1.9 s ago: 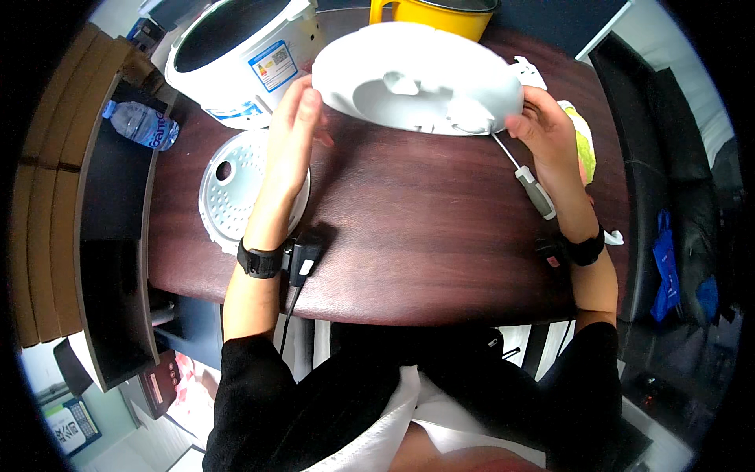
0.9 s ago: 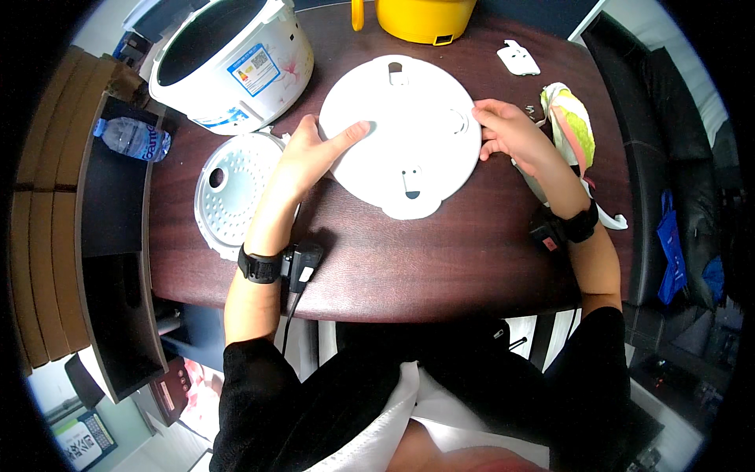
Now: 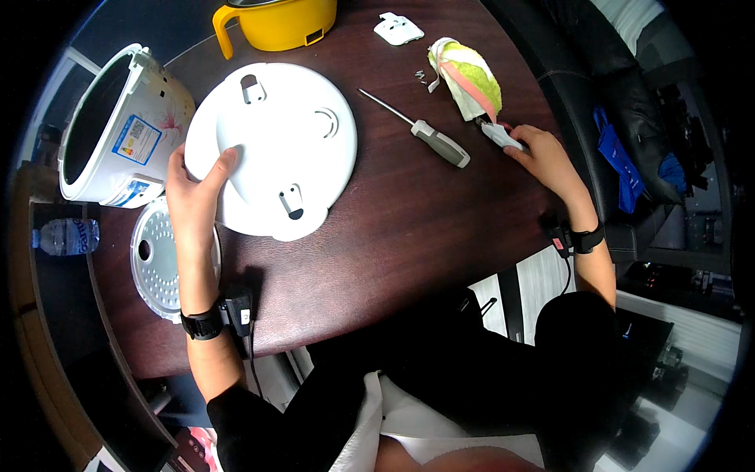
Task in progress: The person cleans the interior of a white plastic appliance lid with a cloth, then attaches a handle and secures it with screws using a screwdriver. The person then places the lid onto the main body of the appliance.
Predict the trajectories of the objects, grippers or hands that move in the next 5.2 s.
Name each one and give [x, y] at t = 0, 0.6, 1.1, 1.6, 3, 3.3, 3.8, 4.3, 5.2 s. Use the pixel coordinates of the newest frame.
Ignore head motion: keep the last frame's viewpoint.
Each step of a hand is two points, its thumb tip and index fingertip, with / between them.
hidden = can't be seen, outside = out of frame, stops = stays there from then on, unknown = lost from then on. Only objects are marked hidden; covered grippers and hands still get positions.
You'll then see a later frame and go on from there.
round white plastic appliance lid: [272, 150] [273, 144] [266, 146] [275, 132] [180, 130] [170, 141] [197, 124] [230, 104] [233, 102]
curved white plastic handle: [519, 146] [375, 155] [264, 152] [317, 52] [371, 78] [368, 79] [332, 115] [172, 304] [216, 242]
left hand: [234, 151]/[202, 144] [242, 148]/[202, 138] [236, 150]/[196, 142] [201, 141]/[228, 138] [213, 152]/[276, 156] [205, 152]/[275, 153] [208, 156]/[263, 149] [202, 146]/[258, 138] [193, 147]/[246, 132]
right hand: [510, 149]/[514, 141] [418, 99]/[401, 122] [348, 70]/[322, 92] [370, 65]/[357, 44] [406, 22]/[387, 33] [408, 20]/[390, 38] [382, 48]/[382, 68] [287, 161]/[267, 149] [255, 142]/[250, 134]

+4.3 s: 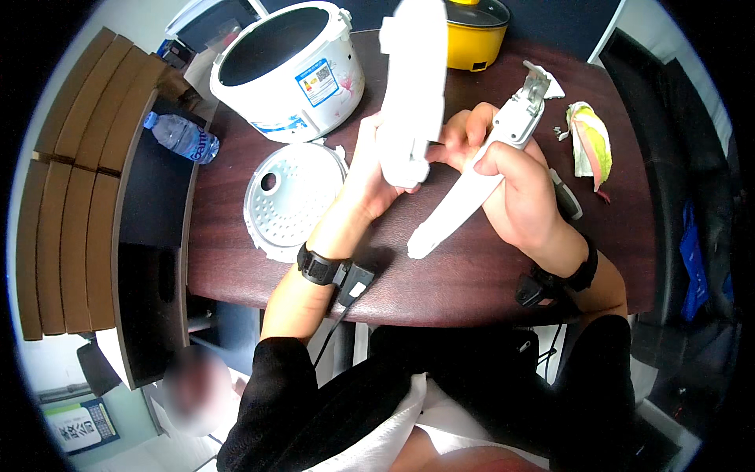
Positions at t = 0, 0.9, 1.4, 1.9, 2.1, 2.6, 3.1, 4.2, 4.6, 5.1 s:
round white plastic appliance lid: [413, 92] [411, 92] [426, 97] [410, 89] [413, 90] [418, 92] [429, 110] [425, 130] [423, 123] [458, 76]
curved white plastic handle: [484, 175] [477, 172] [476, 177] [494, 166] [524, 175] [542, 161] [557, 115] [464, 136] [464, 127] [523, 101]
left hand: [378, 114]/[427, 130] [367, 112]/[412, 122] [382, 113]/[423, 130] [361, 113]/[397, 114] [362, 111]/[392, 114] [366, 113]/[385, 111] [387, 116]/[364, 115] [415, 129]/[367, 115] [416, 131]/[363, 110] [471, 153]/[387, 100]
right hand: [482, 153]/[473, 137] [453, 129]/[445, 122] [441, 148]/[432, 131] [444, 141]/[450, 138] [468, 161]/[478, 166] [495, 140]/[495, 141] [546, 92]/[529, 80] [437, 113]/[450, 82] [442, 109]/[451, 79] [522, 87]/[522, 57]

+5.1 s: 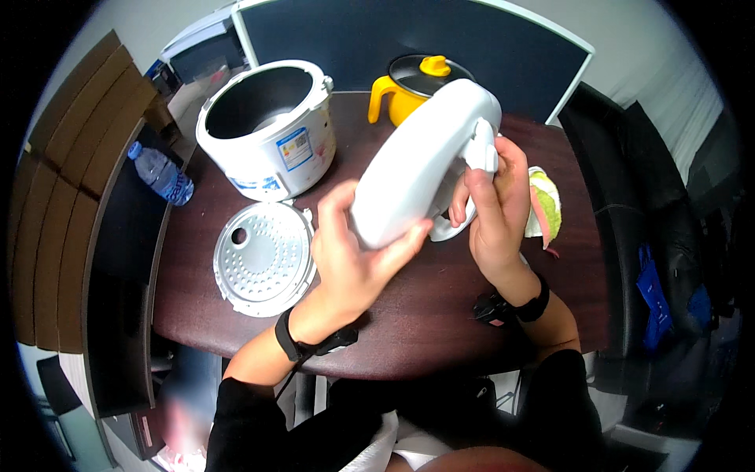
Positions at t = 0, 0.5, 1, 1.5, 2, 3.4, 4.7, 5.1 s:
round white plastic appliance lid: [422, 162] [503, 176] [501, 185] [504, 187] [467, 163] [459, 156] [427, 161] [421, 169]
curved white plastic handle: [477, 183] hidden hidden hidden [513, 173] [514, 176] [455, 158] [441, 153]
left hand: [428, 229]/[360, 183] [482, 259]/[474, 249] [481, 271]/[480, 257] [474, 286]/[468, 278] [466, 226]/[428, 193] [452, 216]/[407, 175] [392, 136]/[378, 121] [383, 132]/[375, 128]
right hand: [476, 173]/[480, 142] [520, 183]/[522, 152] [559, 178]/[507, 148] [554, 170]/[504, 166] [532, 139]/[498, 167] [514, 131]/[493, 178] [461, 159]/[472, 131] [474, 194]/[471, 182]

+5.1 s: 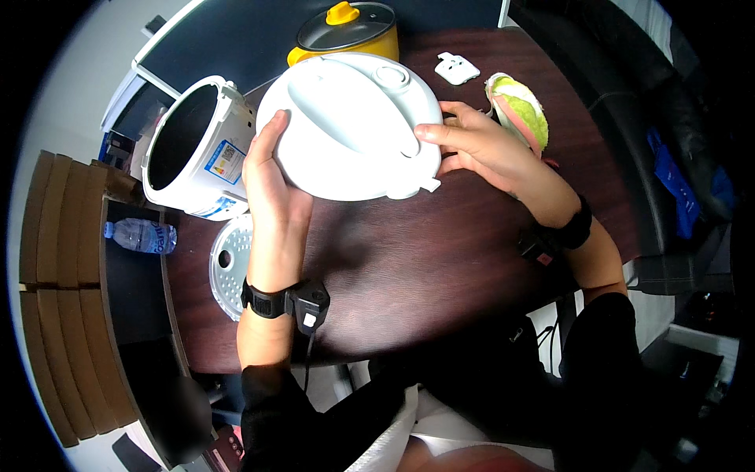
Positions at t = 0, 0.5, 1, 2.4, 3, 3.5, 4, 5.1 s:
round white plastic appliance lid: [350, 126] [363, 145] [368, 150] [357, 131] [357, 163] [345, 170] [331, 168] [339, 173]
curved white plastic handle: [366, 100] [374, 121] [379, 129] hidden hidden hidden hidden hidden
left hand: [287, 111]/[289, 107] [301, 146]/[305, 136] [309, 164]/[316, 159] [274, 183]/[329, 186] [336, 248]/[331, 147] [301, 219]/[323, 175] [273, 176]/[302, 156] [269, 172]/[300, 158]
right hand: [416, 130]/[423, 115] [411, 149]/[426, 124] [421, 134]/[431, 117] [420, 50]/[406, 61] [378, 56]/[386, 76] [380, 62]/[365, 96] [484, 99]/[482, 100] [486, 111]/[483, 103]

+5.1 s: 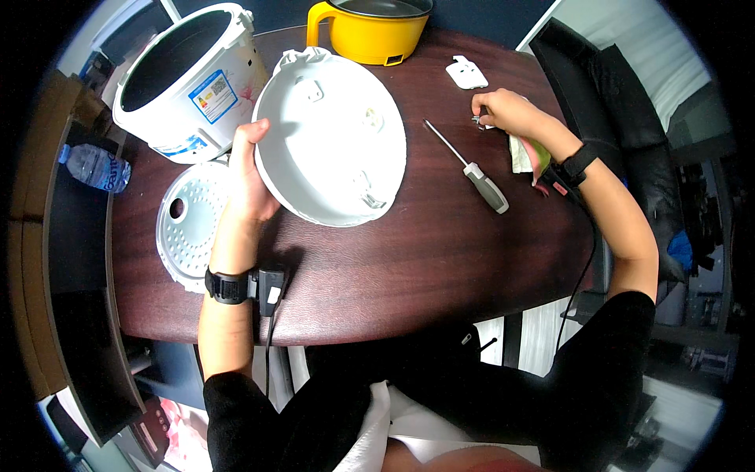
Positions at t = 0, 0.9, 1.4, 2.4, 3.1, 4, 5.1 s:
small silver screw: [475, 118] [396, 95] [337, 93] [334, 95] [342, 91] stops
left hand: [259, 117]/[291, 113] [271, 135]/[305, 131] [281, 144]/[313, 125] [285, 151]/[308, 120] [297, 158]/[317, 117] [299, 160]/[318, 119] [306, 164]/[322, 115]
right hand: [483, 121]/[482, 113] [395, 95]/[397, 98] [339, 90]/[340, 96] [339, 91]/[343, 93] [345, 89]/[350, 92] [346, 95]/[358, 90] [347, 96]/[362, 96]

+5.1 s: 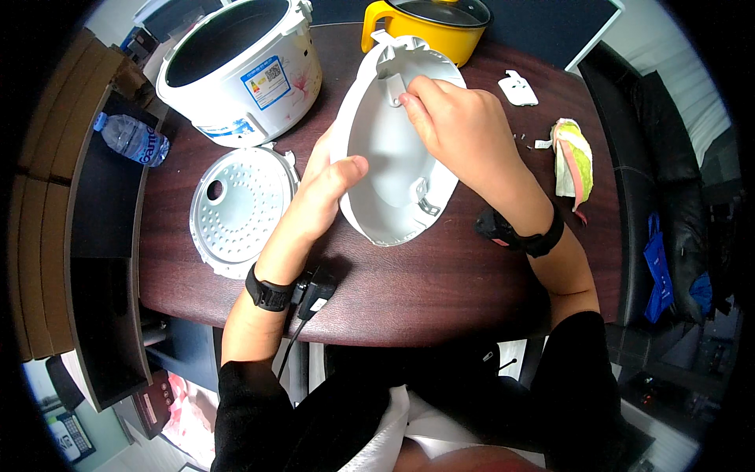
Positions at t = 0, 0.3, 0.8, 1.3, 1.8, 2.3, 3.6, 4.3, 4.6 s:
small silver screw: [400, 98] [403, 97] [409, 97] [407, 99] [412, 104] [415, 105] [401, 96] stops
small silver screw: hidden hidden hidden hidden hidden hidden [522, 136] [508, 122] [423, 119]
left hand: [363, 164]/[380, 116] [365, 167]/[381, 115] [368, 166]/[382, 111] [371, 170]/[383, 112] [377, 173]/[387, 113] [381, 179]/[386, 112] [342, 153]/[360, 131] [360, 161]/[374, 117] [364, 161]/[380, 108]
right hand: [407, 100]/[422, 102] [408, 98]/[424, 106] [419, 89]/[425, 103] [412, 99]/[427, 110] [419, 97]/[436, 107] [421, 104]/[433, 109] [529, 137]/[528, 129] [513, 127]/[519, 128] [433, 120]/[435, 125]

